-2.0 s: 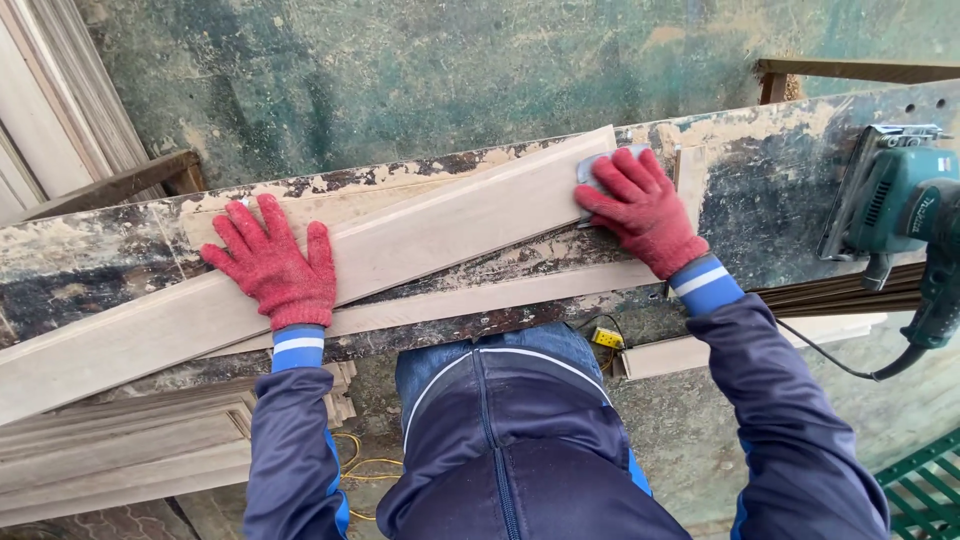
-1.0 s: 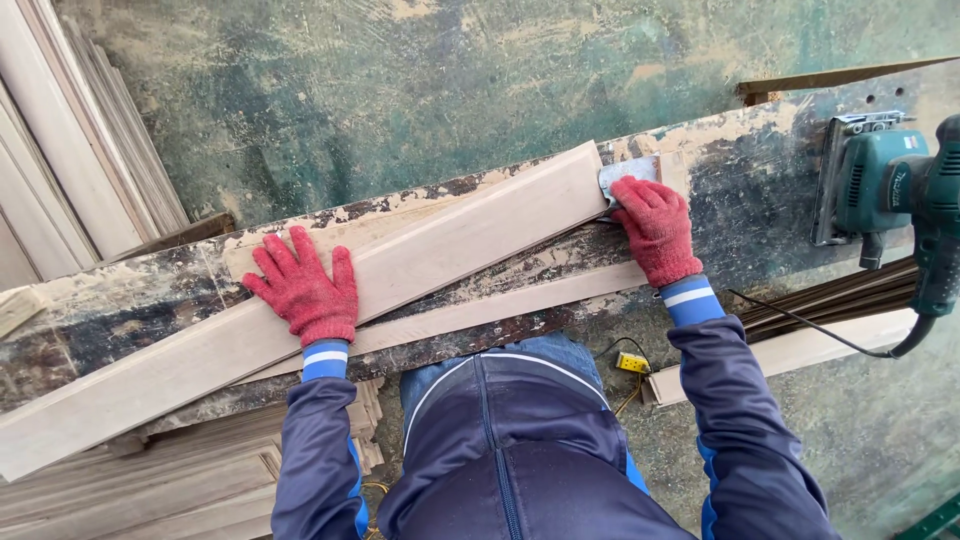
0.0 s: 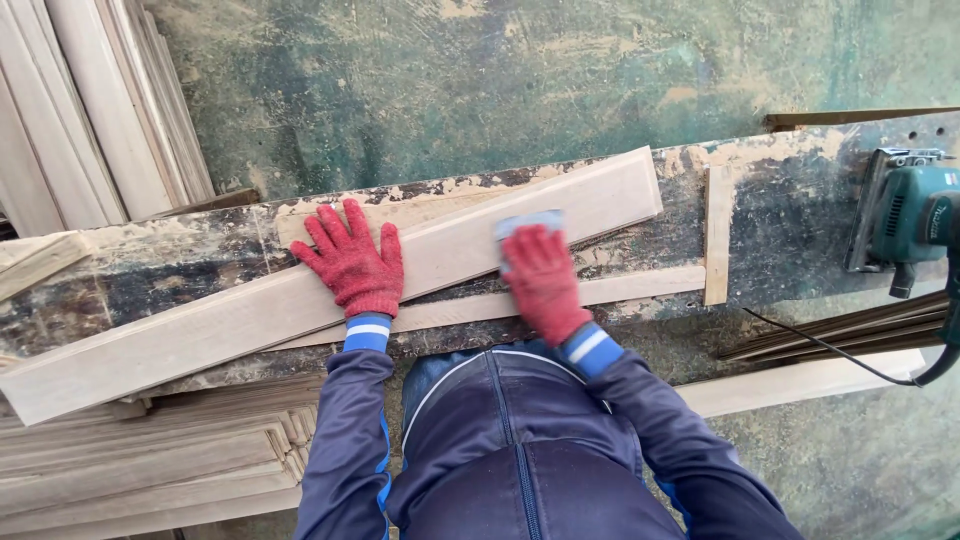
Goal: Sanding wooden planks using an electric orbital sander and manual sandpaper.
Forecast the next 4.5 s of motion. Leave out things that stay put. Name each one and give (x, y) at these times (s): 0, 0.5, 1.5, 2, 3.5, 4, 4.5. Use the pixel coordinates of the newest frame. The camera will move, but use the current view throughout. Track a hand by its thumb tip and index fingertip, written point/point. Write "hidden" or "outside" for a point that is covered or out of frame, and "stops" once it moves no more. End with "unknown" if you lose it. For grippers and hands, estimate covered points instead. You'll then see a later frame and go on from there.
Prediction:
long pale wooden plank: (339, 287) (340, 286) (313, 295) (295, 299) (309, 306) (306, 308) (296, 308)
light blue sandpaper piece: (530, 240) (611, 191) (360, 276) (325, 297) (437, 258) (288, 304) (404, 261)
left hand: (392, 226)/(347, 202) (384, 228)/(349, 202) (221, 287)/(177, 275) (221, 285)/(180, 272) (231, 289)/(192, 276) (228, 291)/(190, 277) (97, 337)/(55, 329)
right hand: (503, 268)/(503, 233) (571, 210)/(588, 179) (354, 295)/(338, 274) (329, 317)/(313, 293) (431, 289)/(415, 264) (302, 333)/(280, 316) (391, 280)/(387, 254)

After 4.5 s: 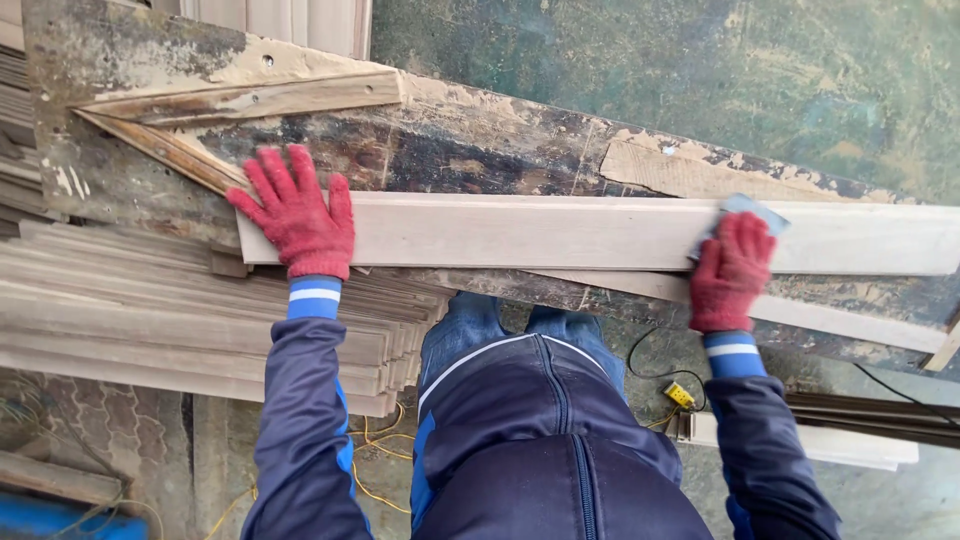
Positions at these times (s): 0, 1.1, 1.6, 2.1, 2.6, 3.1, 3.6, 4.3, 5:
long pale wooden plank: (600, 233) (577, 209) (573, 201) (576, 187) (570, 223) (559, 225) (564, 228) (604, 208) (680, 185)
light blue sandpaper piece: (744, 228) (378, 193) (600, 180) (689, 176) (391, 196) (531, 211) (302, 206) (454, 198) (708, 167)
left hand: (342, 177)/(291, 148) (323, 163)/(280, 132) (317, 167)/(273, 139) (293, 177)/(242, 150) (265, 181)/(218, 160) (258, 180)/(207, 158) (243, 178)/(189, 165) (221, 188)/(172, 173) (664, 135)/(659, 83)
right hand: (703, 240)/(717, 213) (383, 235)/(368, 209) (572, 194)/(584, 164) (646, 193)/(666, 163) (386, 243)/(373, 213) (503, 243)/(502, 211) (318, 250)/(291, 224) (461, 242)/(447, 214) (687, 206)/(701, 170)

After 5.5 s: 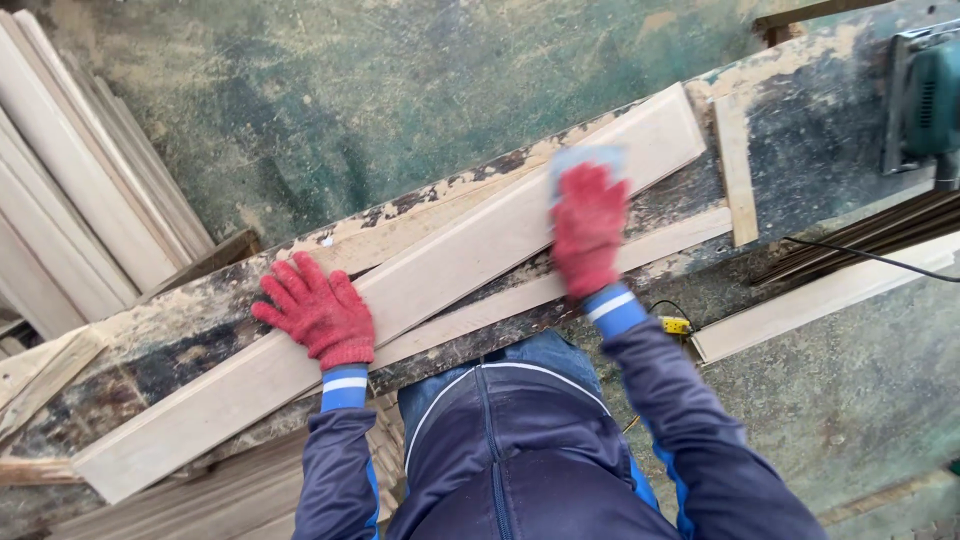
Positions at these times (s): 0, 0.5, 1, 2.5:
long pale wooden plank: (405, 293) (398, 291) (387, 295) (456, 219)
light blue sandpaper piece: (588, 177) (643, 140) (667, 150) hidden
left hand: (344, 273)/(300, 253) (333, 271)/(294, 253) (329, 269)/(289, 251) (452, 275)/(416, 251)
right hand: (553, 208)/(560, 172) (602, 174)/(609, 140) (631, 169)/(638, 144) (686, 109)/(657, 131)

